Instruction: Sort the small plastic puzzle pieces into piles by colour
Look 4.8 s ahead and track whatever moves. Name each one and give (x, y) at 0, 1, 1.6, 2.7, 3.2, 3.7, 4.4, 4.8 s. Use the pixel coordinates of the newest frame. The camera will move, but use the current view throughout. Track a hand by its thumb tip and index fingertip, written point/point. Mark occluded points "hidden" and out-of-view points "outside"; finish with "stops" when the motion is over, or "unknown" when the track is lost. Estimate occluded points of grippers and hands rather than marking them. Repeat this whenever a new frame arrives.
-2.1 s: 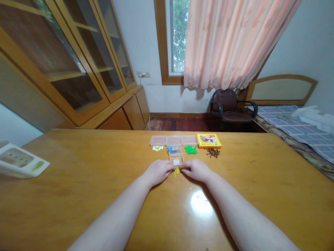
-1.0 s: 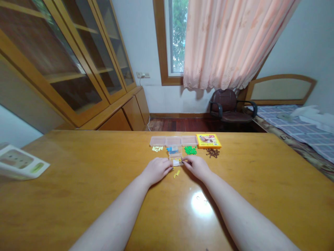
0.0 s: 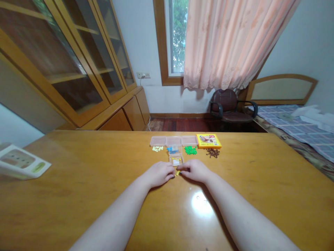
yellow puzzle pieces: (178, 173) (176, 173) (177, 172) (179, 160) (180, 161) (180, 161) hidden hidden
left hand: (174, 176)/(174, 177) (172, 175)/(172, 176) (172, 166)/(171, 167) (172, 170)/(170, 171) (173, 165)/(167, 145) (175, 168)/(167, 144) (173, 166)/(177, 162) (175, 171)/(177, 164)
right hand: (181, 173)/(177, 170) (181, 173)/(179, 175) (181, 173)/(178, 174) (184, 163)/(181, 163) (185, 160)/(182, 158) (181, 169)/(183, 148) (182, 163)/(180, 162) (183, 164)/(181, 165)

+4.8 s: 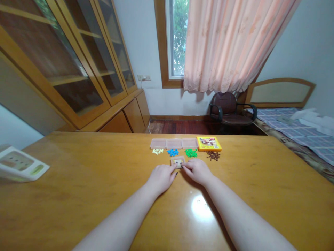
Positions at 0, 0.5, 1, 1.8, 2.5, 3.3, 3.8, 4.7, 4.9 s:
small clear plastic box with white label: (178, 162) (177, 162) (173, 165) (137, 149) stops
translucent pinkish plastic box: (159, 143) (159, 143) (159, 143) (159, 143) (159, 143) (158, 147) (158, 152) (172, 162) (173, 163)
cream puzzle pieces: (158, 151) (158, 151) (158, 151) (158, 151) (158, 151) (161, 155) (162, 159) (155, 172) (158, 172)
left hand: (175, 174)/(177, 166) (175, 177)/(177, 166) (173, 181)/(172, 168) (143, 156)/(134, 149) (162, 157)/(157, 146) (162, 159)/(161, 151) (164, 164)/(164, 151) (182, 183)/(177, 163) (168, 168)/(162, 153)

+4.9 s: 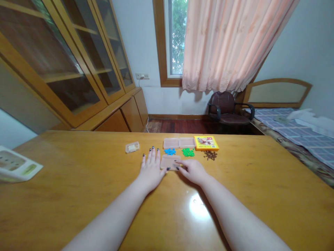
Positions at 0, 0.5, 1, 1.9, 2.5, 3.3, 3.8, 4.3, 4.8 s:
cream puzzle pieces: (155, 171) (162, 171) (168, 174) (180, 180) stops
left hand: (165, 168)/(159, 152) (166, 171)/(156, 159) (176, 190)/(173, 172) (171, 169)/(174, 163) (165, 190)/(171, 189) (174, 183)/(178, 182) (169, 171)/(174, 161) (171, 168)/(169, 152) (171, 163)/(168, 152)
right hand: (179, 168)/(175, 163) (180, 165)/(177, 160) (181, 163)/(177, 159) (184, 158)/(186, 163) (181, 164)/(187, 172) (184, 159)/(186, 167) (181, 167)/(178, 157) (181, 166)/(178, 158) (181, 166)/(178, 160)

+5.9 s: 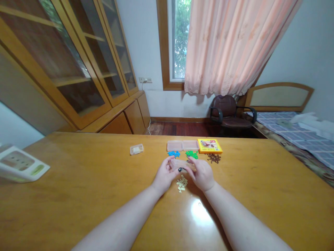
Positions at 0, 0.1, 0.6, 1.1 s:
right hand: (186, 168)/(188, 158) (186, 167)/(188, 158) (186, 168)/(187, 161) (186, 168)/(184, 166)

